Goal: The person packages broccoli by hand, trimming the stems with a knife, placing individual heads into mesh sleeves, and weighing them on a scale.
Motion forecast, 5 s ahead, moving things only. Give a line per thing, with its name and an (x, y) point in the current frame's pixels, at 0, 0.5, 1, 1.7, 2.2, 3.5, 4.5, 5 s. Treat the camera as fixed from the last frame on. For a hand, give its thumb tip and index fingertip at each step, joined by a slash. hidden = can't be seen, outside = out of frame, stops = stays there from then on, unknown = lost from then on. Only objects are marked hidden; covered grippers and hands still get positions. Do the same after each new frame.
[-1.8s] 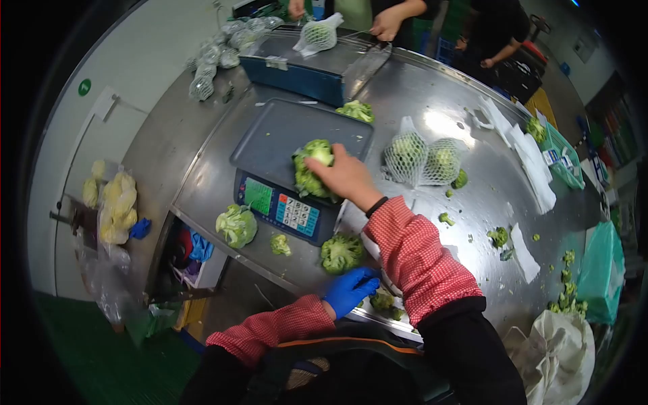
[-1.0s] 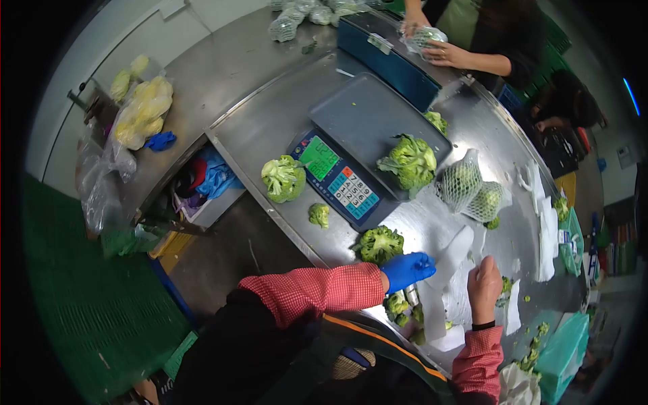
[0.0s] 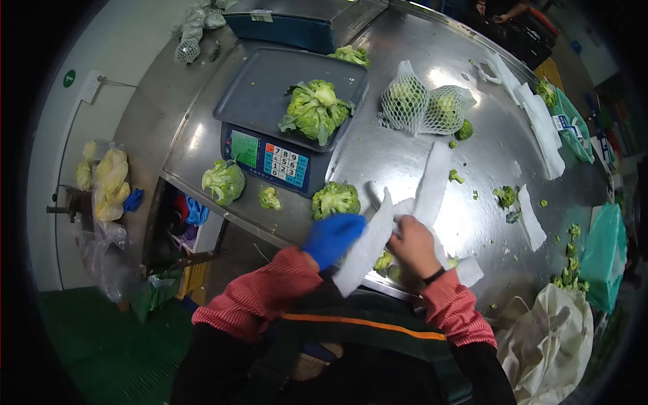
leafy broccoli head: (316, 110) (324, 100) (390, 148) (446, 190) (441, 206) (420, 195) (311, 121) (311, 121)
broccoli head: (335, 201) (335, 201) (335, 201) (335, 201) (335, 201) hidden (333, 206) (367, 179)
curved steel knife: (414, 203) (437, 176) (436, 178) (489, 229) (487, 227) (470, 202) (351, 200) (404, 186)
left hand: (358, 227)/(355, 215) (334, 117)/(298, 91) (386, 140)/(382, 127) (456, 192)/(445, 156) (451, 199)/(446, 177) (418, 201)/(406, 163) (287, 111)/(271, 100) (379, 205)/(349, 160)
right hand: (398, 233)/(404, 226) (432, 199)/(430, 189) (443, 195)/(444, 183) (494, 245)/(498, 245) (491, 238)/(495, 239) (461, 229)/(465, 217) (353, 216)/(371, 202) (392, 207)/(394, 196)

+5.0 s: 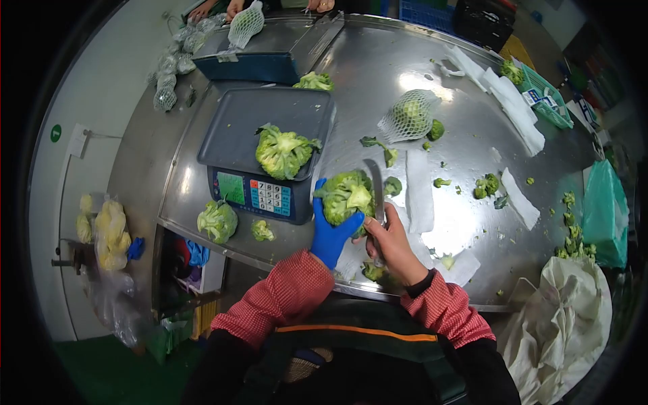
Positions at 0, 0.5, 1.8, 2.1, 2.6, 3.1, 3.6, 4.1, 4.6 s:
leafy broccoli head: (285, 153) (285, 153) (285, 153) (285, 153) (285, 153) (285, 153) (284, 151) (277, 149) (254, 140)
broccoli head: (347, 197) (382, 191) (398, 211) (370, 191) (386, 193) (394, 193) (327, 127) (310, 125) (292, 139)
curved steel knife: (379, 197) (438, 218) (449, 190) (505, 210) (437, 215) (418, 198) (329, 96) (307, 95) (289, 118)
broccoli floret with stalk: hidden hidden (412, 204) (443, 218) (486, 210) stops
left hand: (358, 219)/(325, 184) (402, 214)/(380, 166) (409, 232)/(398, 184) (390, 212)/(372, 173) (399, 207)/(383, 163) (401, 222)/(382, 171) (275, 143)/(256, 127) (274, 161)/(259, 119) (256, 147)/(234, 127)
right hand: (371, 219)/(373, 208) (449, 233)/(453, 231) (438, 215)/(448, 187) (464, 224)/(473, 204) (448, 229)/(451, 228) (414, 194)/(398, 197) (335, 131)/(343, 114) (314, 126)/(327, 112) (303, 137)/(316, 117)

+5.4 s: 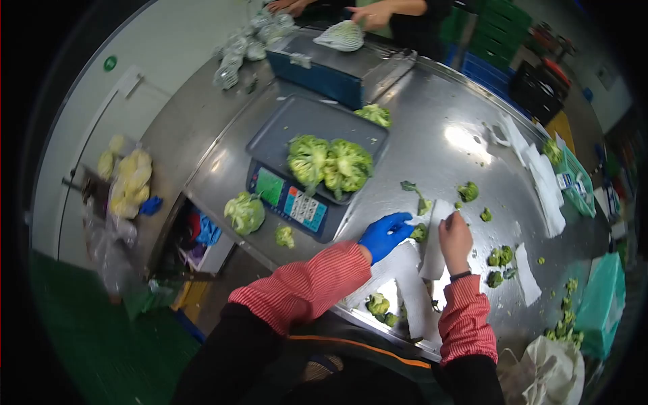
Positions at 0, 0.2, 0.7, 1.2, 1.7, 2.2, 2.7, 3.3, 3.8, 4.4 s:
leafy broccoli head: (309, 161) (309, 161) (309, 161) (309, 161) (309, 161) (309, 161) (327, 223) (346, 211) (327, 155) (430, 138)
broccoli head: (347, 166) (347, 166) (347, 166) (347, 166) (347, 166) (347, 166) (359, 240) (382, 227) (355, 160) (447, 147)
white foam mesh sleeve: (436, 240) (433, 243) (387, 266) (342, 284) (344, 225) (332, 160) (345, 225) (366, 216) (339, 159) (437, 143)
left hand: (410, 231)/(410, 221) (416, 231)/(415, 221) (405, 220)/(403, 210) (355, 228)/(367, 234) (313, 236)/(326, 233) (296, 134)/(307, 147) (319, 193)/(337, 199) (331, 198)/(354, 190) (300, 157)/(304, 166) (411, 125)/(405, 109)
right hand: (441, 223)/(450, 223) (437, 233)/(447, 228) (411, 236)/(429, 219) (370, 227)/(372, 228) (373, 203)/(365, 197) (380, 151)/(373, 164) (400, 210)/(384, 210) (403, 215)/(381, 208) (382, 164)/(382, 186) (455, 147)/(458, 145)

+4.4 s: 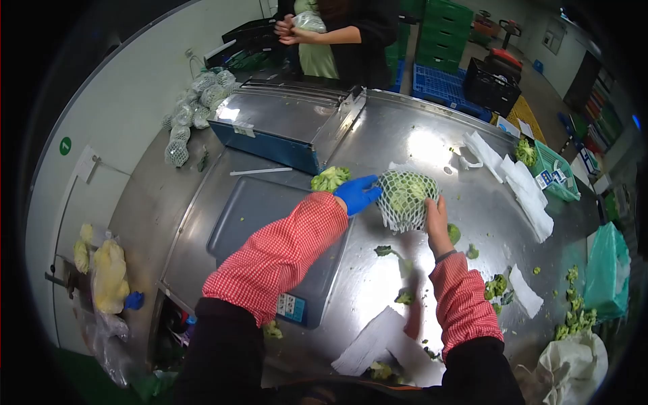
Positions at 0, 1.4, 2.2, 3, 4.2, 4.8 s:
leafy broccoli head: (398, 195) (277, 98) stops
broccoli head: (418, 198) (289, 94) stops
broccoli head: (330, 180) (330, 180) (330, 180) (330, 180) (330, 180) (315, 224)
white foam mesh sleeve: (407, 199) (281, 96) stops
round broccoli floret: (453, 234) (453, 234) (453, 234) (453, 234) (354, 293) hidden
leafy broccoli floret: (497, 286) (495, 292) (398, 336) stops
left hand: (375, 192)/(365, 170) (327, 329)/(334, 318) (390, 355)/(384, 325) (366, 334)/(368, 324) (346, 319)/(345, 303) (294, 251)/(271, 226)
right hand: (427, 200)/(430, 193) (501, 287)/(510, 281) (403, 344)/(399, 334) (446, 275)/(454, 258) (357, 297)/(362, 292) (300, 218)/(299, 202)

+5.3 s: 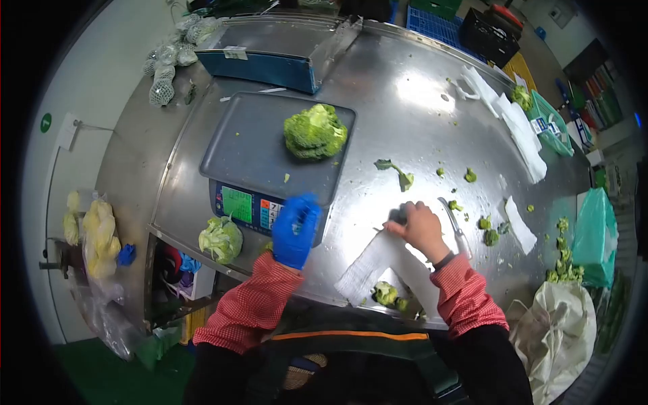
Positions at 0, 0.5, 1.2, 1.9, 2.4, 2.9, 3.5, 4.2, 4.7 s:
broccoli head: (315, 132) (315, 132) (315, 132) (315, 132) (316, 184) (348, 296) (362, 241) (309, 155) (311, 156)
white foam mesh sleeve: (366, 268) (388, 255) (358, 282) (319, 121) (317, 181) (341, 294) (362, 244) (310, 161) (315, 162)
leafy broccoli floret: (399, 216) (433, 239) (433, 239) (433, 239) (433, 239) (433, 239) (433, 239) hidden hidden
left hand: (319, 213)/(313, 196) (388, 241)/(384, 231) (342, 216)/(366, 217) (284, 127)/(276, 129) (275, 157)/(308, 160) (305, 250)/(338, 258) (315, 237)/(335, 231) (260, 146)/(256, 141) (306, 166)/(291, 143)
right hand: (388, 221)/(406, 210) (406, 237)/(415, 218) (380, 220)/(380, 229) (358, 88)/(355, 97) (363, 152)/(364, 169) (396, 272)/(387, 281) (391, 245)/(368, 240) (351, 150)/(356, 161) (338, 152)/(344, 143)

